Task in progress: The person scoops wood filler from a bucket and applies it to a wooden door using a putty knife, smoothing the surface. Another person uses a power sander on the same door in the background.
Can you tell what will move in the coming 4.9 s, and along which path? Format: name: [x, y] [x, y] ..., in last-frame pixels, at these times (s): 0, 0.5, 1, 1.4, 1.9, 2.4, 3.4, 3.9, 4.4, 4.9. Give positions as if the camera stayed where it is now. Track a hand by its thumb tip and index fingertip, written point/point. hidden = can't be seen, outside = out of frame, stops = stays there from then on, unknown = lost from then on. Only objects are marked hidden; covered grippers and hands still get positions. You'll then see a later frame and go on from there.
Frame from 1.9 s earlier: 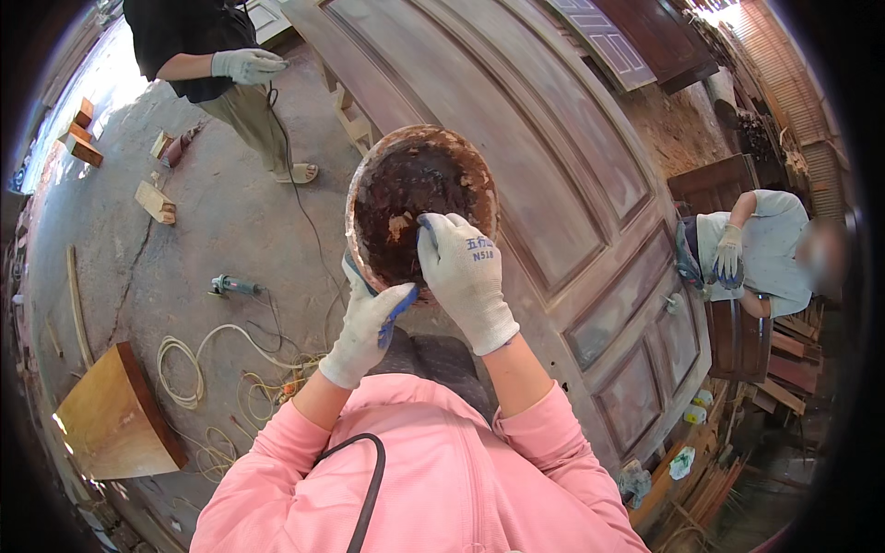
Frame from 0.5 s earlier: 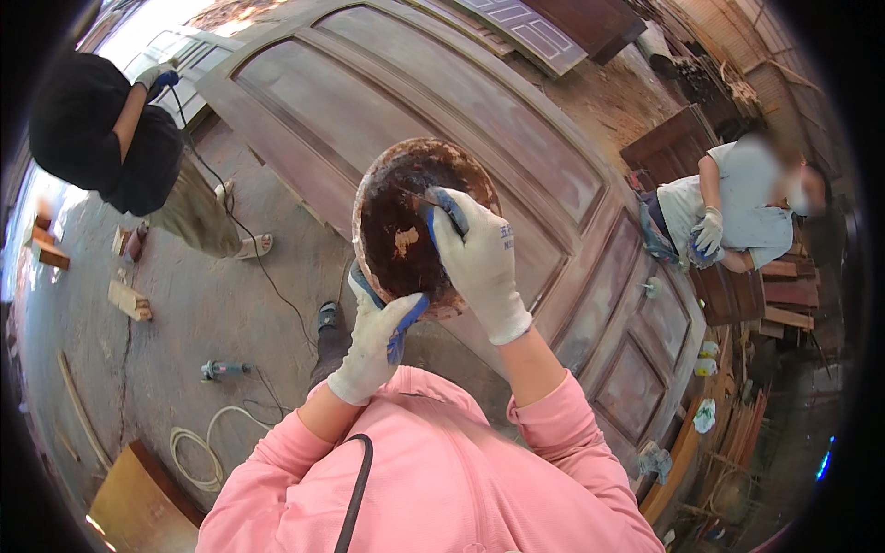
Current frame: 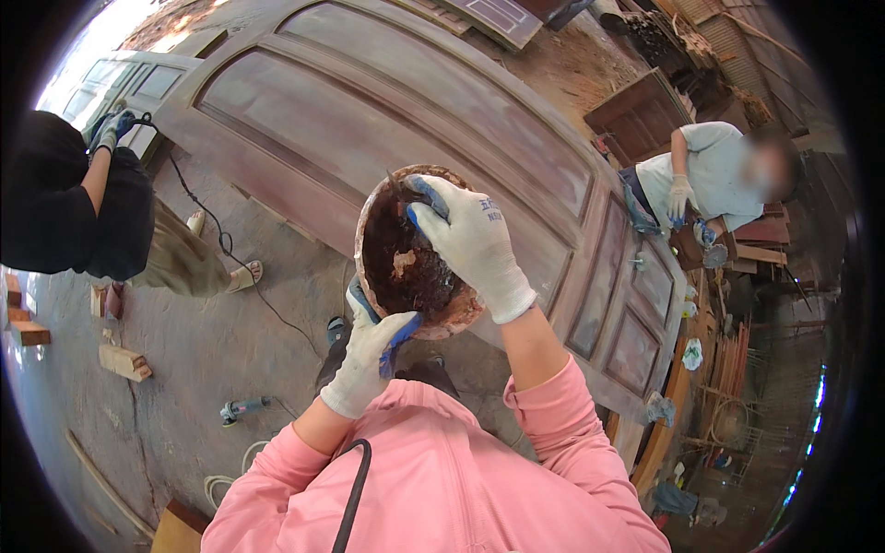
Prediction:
round bucket of brown wood filler: [418, 256] [436, 258] [480, 257] [526, 261] [559, 231] [525, 253] [540, 375] [548, 391] [552, 391] [545, 385]
small metal putty knife: [401, 189] [444, 141] [542, 177] [622, 192] [574, 245] [439, 448] [534, 403] [546, 423] [529, 426] [538, 438]
left hand: [403, 333]/[417, 313] [414, 313]/[410, 279] [430, 334]/[441, 305] [465, 327]/[493, 311] [499, 269]/[518, 249] [495, 224]/[502, 237] [446, 348]/[487, 353] [465, 385]/[528, 336] [460, 382]/[522, 345] [470, 388]/[504, 317]
right hand: [420, 205]/[417, 184] [435, 181]/[446, 160] [535, 193]/[541, 193] [602, 213]/[608, 193] [570, 249]/[577, 256] [462, 460]/[463, 463] [532, 403]/[527, 415] [540, 420]/[532, 430] [523, 428]/[523, 433] [543, 441]/[531, 452]

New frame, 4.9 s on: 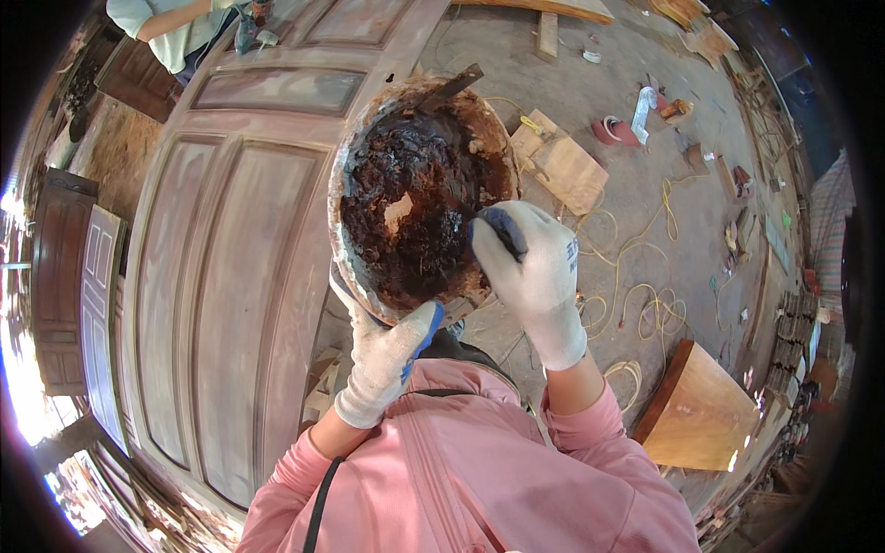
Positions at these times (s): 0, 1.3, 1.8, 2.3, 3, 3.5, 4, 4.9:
round bucket of brown wood filler: [422, 200] [353, 230] [342, 212] [272, 193] [260, 208] stops
small metal putty knife: [477, 228] [427, 238] [414, 221] [388, 198] [362, 168] [369, 172] [367, 165] [361, 171]
left hand: [428, 308]/[359, 255] [347, 317]/[343, 289] [310, 260]/[324, 236] [253, 229]/[267, 209] [252, 238]/[257, 223] [244, 241]/[262, 220] stops
right hand: [480, 223]/[494, 235] [450, 243]/[441, 245] [430, 231]/[420, 224] [395, 205]/[389, 198] [354, 190]/[361, 174] [372, 184]/[372, 177] [362, 183]/[369, 170] [357, 197]/[363, 179]

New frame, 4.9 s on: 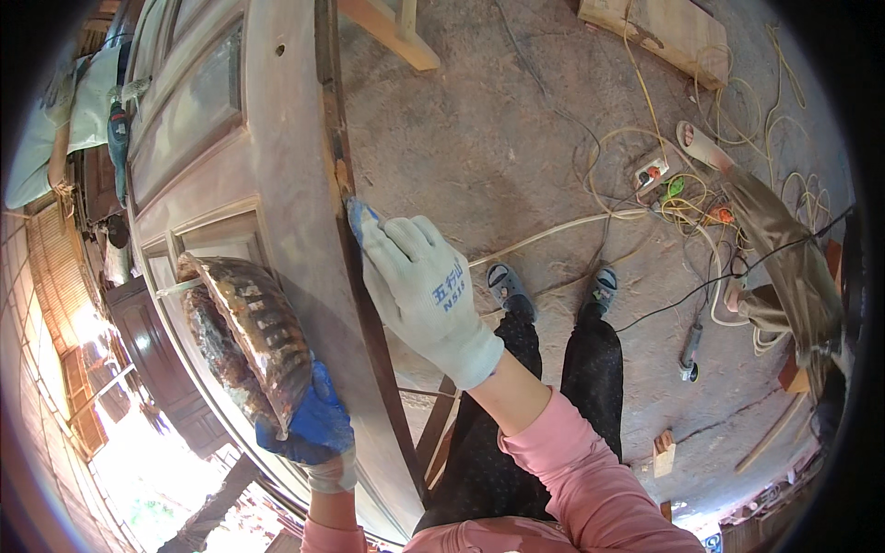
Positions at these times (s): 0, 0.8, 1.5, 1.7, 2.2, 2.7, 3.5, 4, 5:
small metal putty knife: [350, 202] [375, 167] [362, 166] [345, 163] [367, 176] [346, 170] [353, 195] [344, 198] [342, 154]
left hand: [253, 419]/[262, 357] [253, 421]/[259, 362] [252, 422]/[260, 360] [257, 419]/[260, 361] [253, 419]/[262, 361] [257, 420]/[264, 370] [264, 409]/[266, 373] [268, 409]/[268, 370] [277, 411]/[270, 379]
right hand: [374, 260]/[363, 221] [380, 207]/[379, 163] [367, 210]/[369, 166] [362, 221]/[361, 176] [397, 221]/[386, 188] [381, 217]/[366, 187] [390, 244]/[375, 207] [386, 250]/[366, 211] [391, 181]/[369, 160]

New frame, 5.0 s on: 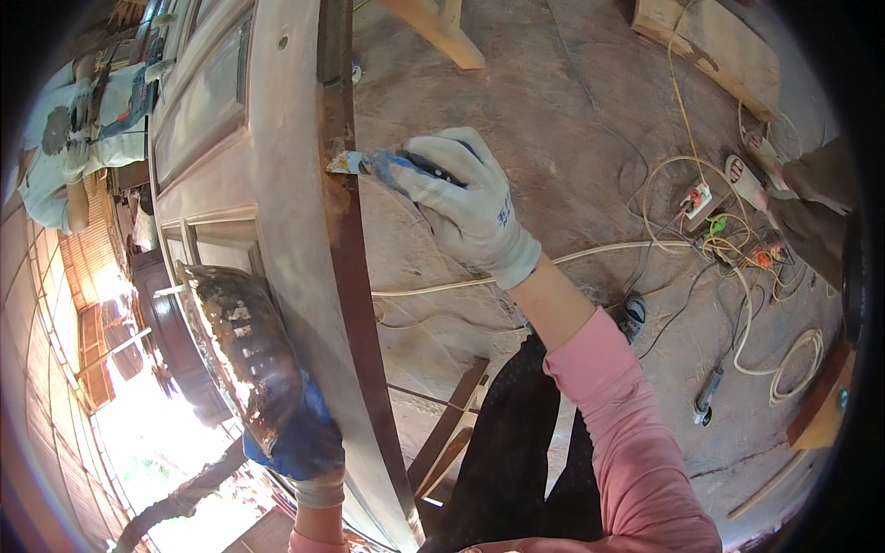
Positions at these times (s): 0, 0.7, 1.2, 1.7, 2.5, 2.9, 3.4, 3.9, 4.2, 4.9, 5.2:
round bucket of brown wood filler: [239, 353] [242, 357] [252, 337] [258, 318] outside outside outside outside outside stops
small metal putty knife: [354, 163] [393, 164] [522, 297] [608, 432] outside outside outside outside outside outside outside
left hand: [274, 415]/[270, 381] [298, 404]/[265, 381] [250, 414]/[258, 356] [288, 381]/[290, 328] outside outside outside outside outside outside outside
right hand: [410, 196]/[382, 174] [434, 199]/[408, 171] [531, 323]/[517, 290] [626, 453]/[619, 432] outside outside outside outside outside outside outside

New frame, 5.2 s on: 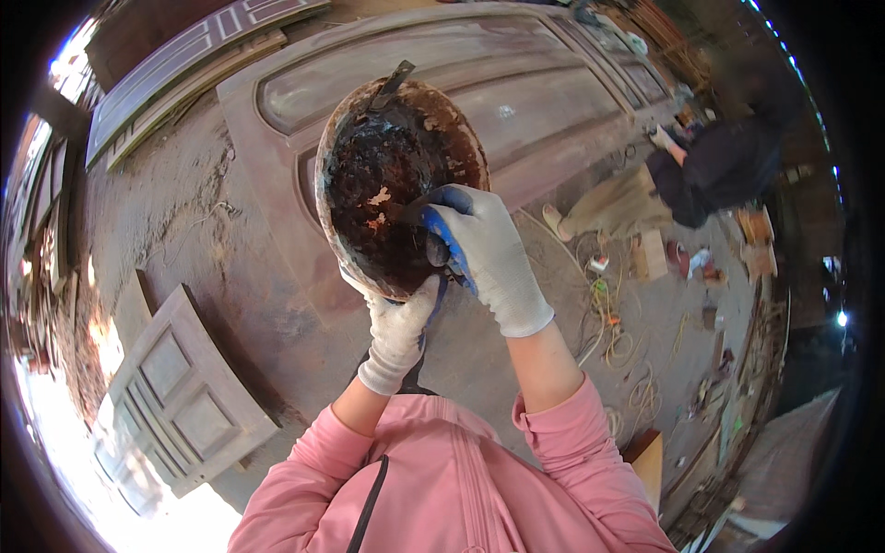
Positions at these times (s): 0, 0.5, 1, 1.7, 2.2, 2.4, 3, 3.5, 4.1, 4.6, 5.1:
round bucket of brown wood filler: [400, 184] [351, 186] [314, 170] [314, 173] [328, 187] [328, 203] [330, 210] stops
small metal putty knife: [415, 214] [491, 211] [392, 319] [335, 278] [345, 277] [353, 266] [340, 265] [342, 271] [316, 280] [320, 282] [326, 279]
left hand: [429, 287]/[381, 247] [311, 271]/[324, 240] [264, 191]/[291, 171] [256, 201]/[289, 169] [275, 195]/[306, 175] [280, 217]/[308, 195] [284, 224]/[315, 204] stops
right hand: [431, 209]/[428, 224] [518, 232]/[504, 220] [397, 334]/[397, 320] [322, 293]/[335, 279] [330, 290]/[345, 274] [335, 285]/[352, 271] [322, 286]/[339, 271] [325, 293]/[341, 278] [305, 299]/[318, 286] [310, 302]/[323, 289] [335, 286]/[326, 282]

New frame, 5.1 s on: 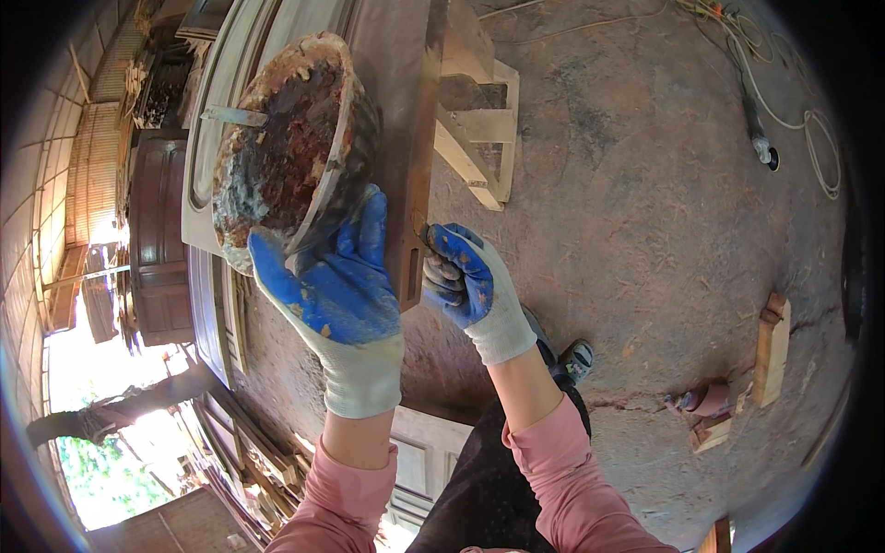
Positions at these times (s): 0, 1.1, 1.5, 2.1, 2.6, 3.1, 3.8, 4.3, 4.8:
small metal putty knife: [429, 241] [418, 231] [459, 198] [421, 220] [423, 227] [423, 202] [421, 199] [416, 246] [432, 229]
right hand: [448, 237]/[433, 244] [430, 262]/[431, 230] [455, 234]/[459, 200] [431, 248]/[432, 219] [439, 254]/[434, 232] [451, 209]/[443, 223] [430, 250]/[432, 206] [430, 288]/[424, 246] [445, 272]/[446, 234]

